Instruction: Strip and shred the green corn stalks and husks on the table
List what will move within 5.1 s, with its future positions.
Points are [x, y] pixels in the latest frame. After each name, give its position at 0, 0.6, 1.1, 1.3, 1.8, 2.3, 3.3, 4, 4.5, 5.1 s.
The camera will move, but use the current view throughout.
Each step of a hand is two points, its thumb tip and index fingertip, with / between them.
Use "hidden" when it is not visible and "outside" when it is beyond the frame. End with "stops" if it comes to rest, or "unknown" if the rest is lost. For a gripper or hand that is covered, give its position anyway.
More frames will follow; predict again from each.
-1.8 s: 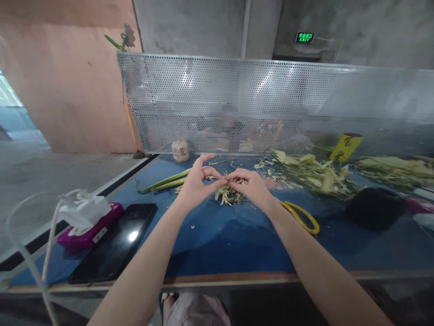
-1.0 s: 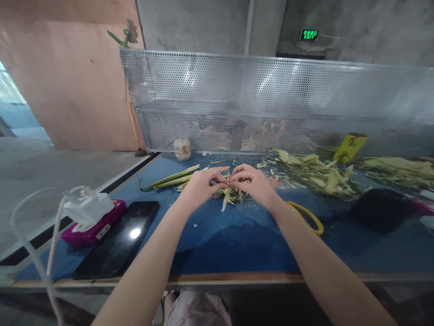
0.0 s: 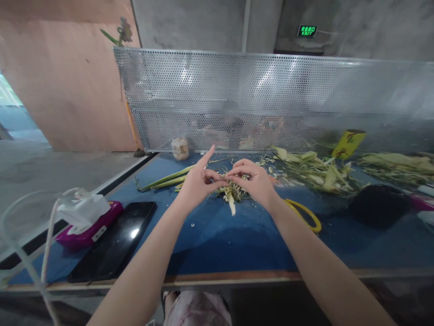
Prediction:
small corn stalk piece with husk strips: [229, 189] [223, 181] [225, 185] [224, 184] [218, 187] [218, 186] [222, 187] [225, 189] [224, 184] [225, 182]
left hand: [229, 184]/[215, 148] [218, 172]/[199, 142] [224, 177]/[205, 145] [222, 176]/[204, 143] [223, 176]/[207, 147] [221, 175]/[209, 148] [223, 178]/[210, 148] [226, 182]/[212, 146] [223, 175]/[208, 146] [222, 174]/[208, 142]
right hand: [228, 178]/[226, 178] [231, 183]/[225, 175] [233, 176]/[231, 179] [234, 179]/[229, 176] [228, 191]/[218, 190] [232, 183]/[226, 183] [231, 179]/[226, 181] [229, 179]/[223, 174] [233, 176]/[232, 177] [236, 172]/[232, 174]

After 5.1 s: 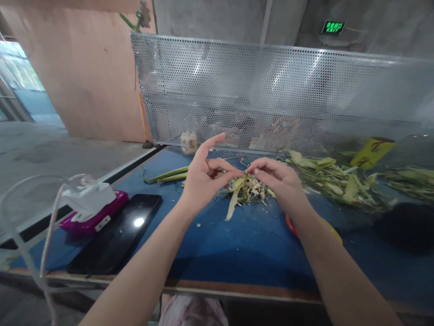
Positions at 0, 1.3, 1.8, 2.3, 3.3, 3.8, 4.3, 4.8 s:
small corn stalk piece with husk strips: [241, 182] [255, 171] [243, 174] [244, 174] [238, 179] [239, 182] [239, 188] [239, 186]
left hand: [240, 172]/[224, 135] [247, 175]/[217, 139] [242, 169]/[212, 133] [238, 166]/[212, 136] [235, 169]/[218, 152] [234, 171]/[221, 159] [238, 177]/[228, 166] [240, 172]/[229, 130]
right hand: [253, 172]/[248, 174] [251, 175]/[250, 164] [249, 174]/[248, 177] [250, 169]/[250, 171] [243, 172]/[243, 175] [238, 175]/[240, 180] [237, 181]/[238, 184] [241, 178]/[242, 182]

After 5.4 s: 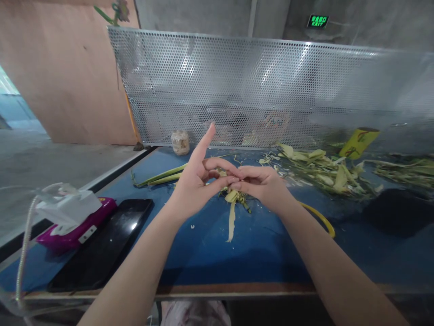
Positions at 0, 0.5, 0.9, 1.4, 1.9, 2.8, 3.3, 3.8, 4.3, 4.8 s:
small corn stalk piece with husk strips: [233, 194] [236, 193] [233, 198] [234, 194] [234, 188] [235, 186] [241, 198] [241, 199] [239, 203] [240, 203]
left hand: [236, 178]/[216, 125] [236, 178]/[214, 123] [238, 185]/[225, 134] [236, 177]/[213, 122] [234, 174]/[216, 127] [234, 171]/[228, 152] [241, 186]/[234, 161] [243, 200]/[236, 164] [244, 191]/[237, 160] [243, 189]/[238, 163]
right hand: [231, 187]/[229, 186] [234, 182]/[236, 185] [230, 191]/[232, 193] [234, 184]/[233, 186] [234, 176]/[232, 179] [239, 177]/[238, 181] [242, 192]/[246, 197] [246, 193]/[247, 199] [247, 196]/[248, 202] [245, 194]/[250, 197]

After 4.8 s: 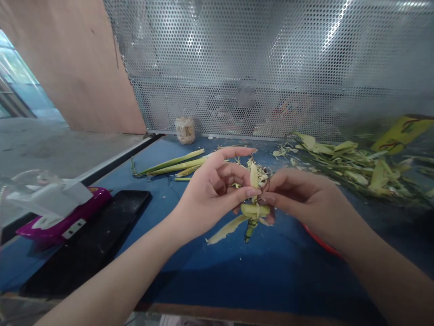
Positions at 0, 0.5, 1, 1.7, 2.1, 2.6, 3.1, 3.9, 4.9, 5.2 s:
small corn stalk piece with husk strips: [254, 208] [260, 208] [266, 210] [269, 220] [268, 222] [267, 229] [270, 227] [258, 221] [279, 219] [284, 220]
left hand: [260, 189]/[253, 152] [261, 192]/[252, 159] [262, 196]/[252, 158] [263, 201]/[250, 138] [261, 201]/[240, 133] [258, 204]/[231, 130] [261, 208]/[240, 133] [249, 192]/[255, 161] [257, 204]/[260, 187] [264, 205]/[262, 192]
right hand: [262, 196]/[269, 200] [272, 197]/[268, 199] [277, 206]/[268, 210] [285, 228]/[272, 231] [290, 234]/[271, 231] [290, 243]/[271, 240] [286, 234]/[272, 236] [277, 217]/[268, 226] [266, 204]/[267, 207] [272, 204]/[273, 206]

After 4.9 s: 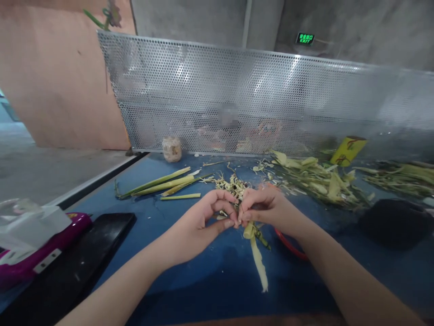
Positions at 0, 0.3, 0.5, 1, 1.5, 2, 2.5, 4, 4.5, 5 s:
small corn stalk piece with husk strips: [250, 229] [252, 230] [247, 218] [233, 212] [233, 211] [237, 216] [236, 218] [236, 218] [240, 240] [243, 236]
left hand: [233, 218]/[235, 203] [236, 219]/[235, 208] [228, 210]/[230, 203] [216, 204]/[223, 197] [223, 207]/[228, 198] [228, 211]/[235, 209] [228, 210]/[235, 207] [229, 204]/[222, 195] [235, 226]/[238, 236] [238, 239]/[248, 252]
right hand: [240, 217]/[240, 220] [243, 217]/[244, 219] [241, 206]/[242, 208] [236, 208]/[237, 207] [239, 205]/[236, 202] [237, 204]/[233, 204] [234, 209]/[232, 207] [235, 206]/[237, 191] [234, 225]/[228, 206] [234, 211]/[224, 194]

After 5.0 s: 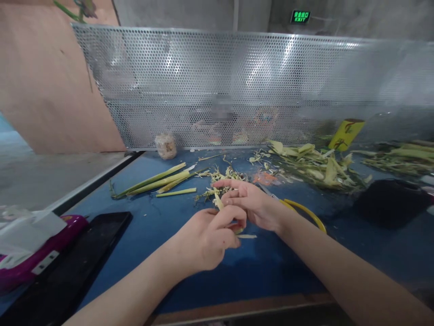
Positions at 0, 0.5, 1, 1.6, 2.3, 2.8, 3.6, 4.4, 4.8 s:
small corn stalk piece with husk strips: [234, 226] [239, 217] [235, 207] [233, 219] [244, 251] [250, 263] [225, 201] [227, 208] [225, 208]
left hand: [228, 229]/[239, 241] [222, 225]/[232, 236] [223, 203]/[221, 194] [228, 207]/[214, 189] [243, 241]/[240, 219] [249, 256]/[266, 262] [217, 200]/[214, 196] [216, 201]/[219, 173] [216, 201]/[218, 167]
right hand: [224, 203]/[215, 187] [229, 194]/[224, 183] [234, 185]/[234, 178] [235, 193]/[232, 185] [233, 223]/[223, 208] [239, 225]/[225, 216] [235, 182]/[233, 174] [228, 195]/[225, 183] [220, 202]/[226, 208]

